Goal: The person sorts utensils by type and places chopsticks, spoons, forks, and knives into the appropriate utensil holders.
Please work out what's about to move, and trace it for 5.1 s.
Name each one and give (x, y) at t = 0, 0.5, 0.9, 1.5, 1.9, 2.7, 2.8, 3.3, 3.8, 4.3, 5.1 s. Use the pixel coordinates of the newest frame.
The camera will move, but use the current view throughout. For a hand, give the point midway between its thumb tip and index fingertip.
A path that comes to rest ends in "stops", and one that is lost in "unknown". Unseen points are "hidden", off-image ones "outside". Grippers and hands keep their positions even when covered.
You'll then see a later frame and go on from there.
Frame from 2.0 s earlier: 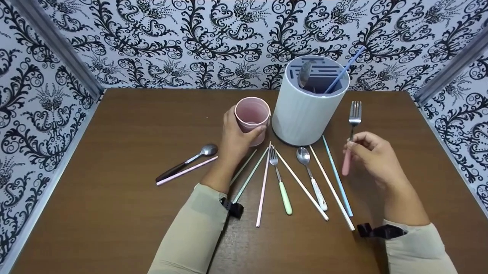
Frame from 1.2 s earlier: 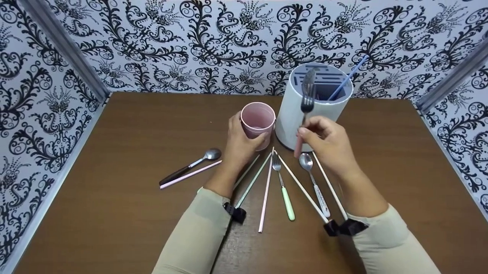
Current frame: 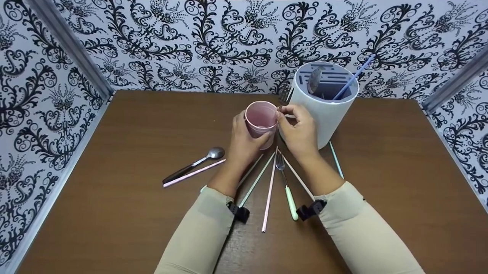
fork with pink handle: (280, 110) (275, 114) (274, 115) (261, 117) (253, 118) stops
left hand: (260, 124) (260, 124) (260, 124) (260, 124) (260, 125) (260, 125) (260, 125) (260, 125) (261, 125) (259, 125) (272, 133)
right hand: (279, 114) (277, 120) (276, 122) (274, 123) (274, 125) (281, 137) (282, 140) (289, 151) (295, 154) (305, 154) (332, 148)

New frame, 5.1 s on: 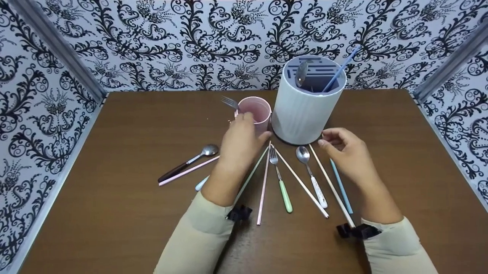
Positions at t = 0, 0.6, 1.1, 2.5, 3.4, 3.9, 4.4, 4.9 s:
light blue chopstick: (338, 175) (338, 175) (338, 175) (336, 173) (337, 171) (342, 167) (343, 159) (346, 151)
left hand: (263, 128) (289, 103) (295, 102) (292, 107) (292, 106) unknown
right hand: (323, 140) (334, 145) (335, 154) (335, 168) (336, 165) (341, 160) (345, 153) (347, 146)

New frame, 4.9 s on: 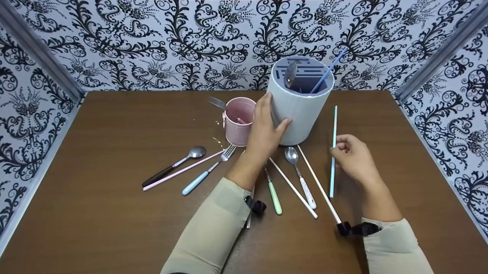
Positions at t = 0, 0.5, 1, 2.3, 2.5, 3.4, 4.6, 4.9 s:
light blue chopstick: (334, 151) (336, 137) (352, 112) (390, 54) (379, 54) (345, 65) (328, 73) (328, 73)
right hand: (334, 147) (335, 135) (351, 111) (383, 55) (371, 58) (338, 72) (339, 76) (341, 79)

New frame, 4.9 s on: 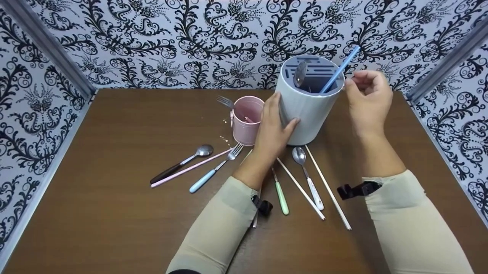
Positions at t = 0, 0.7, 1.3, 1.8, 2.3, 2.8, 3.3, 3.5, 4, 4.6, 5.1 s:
right hand: (352, 79) (347, 102) (334, 129) (328, 137) (332, 137) (325, 148) (321, 171) (323, 176) (326, 181) (327, 182) (331, 181)

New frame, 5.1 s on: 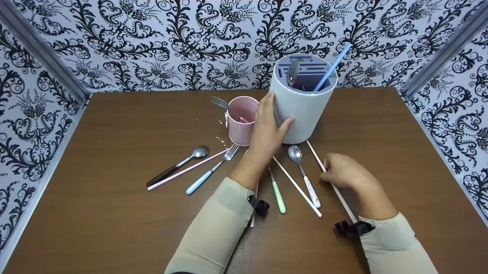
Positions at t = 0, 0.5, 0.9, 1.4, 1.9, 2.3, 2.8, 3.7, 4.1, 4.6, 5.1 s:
white chopstick: (332, 183) (331, 174) (333, 166) (336, 152) (339, 140) (347, 124) (372, 87) (398, 44) (378, 47) (358, 55) (344, 63)
right hand: (327, 178) (330, 166) (333, 156) (340, 144) (342, 132) (351, 118) (373, 83) (401, 42) (375, 50) (357, 58) (343, 67)

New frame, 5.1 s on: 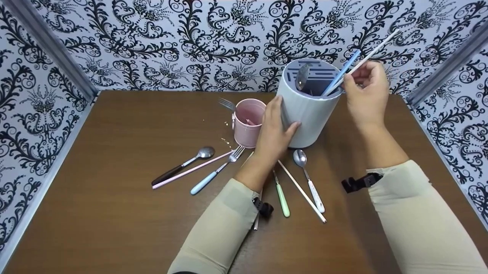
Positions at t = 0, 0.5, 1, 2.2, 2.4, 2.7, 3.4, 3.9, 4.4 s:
white chopstick: (354, 69) (351, 72) (344, 78) stops
right hand: (352, 73) (348, 77) (347, 77) (352, 94) (351, 102) (344, 117) (326, 141) (321, 150) (312, 172)

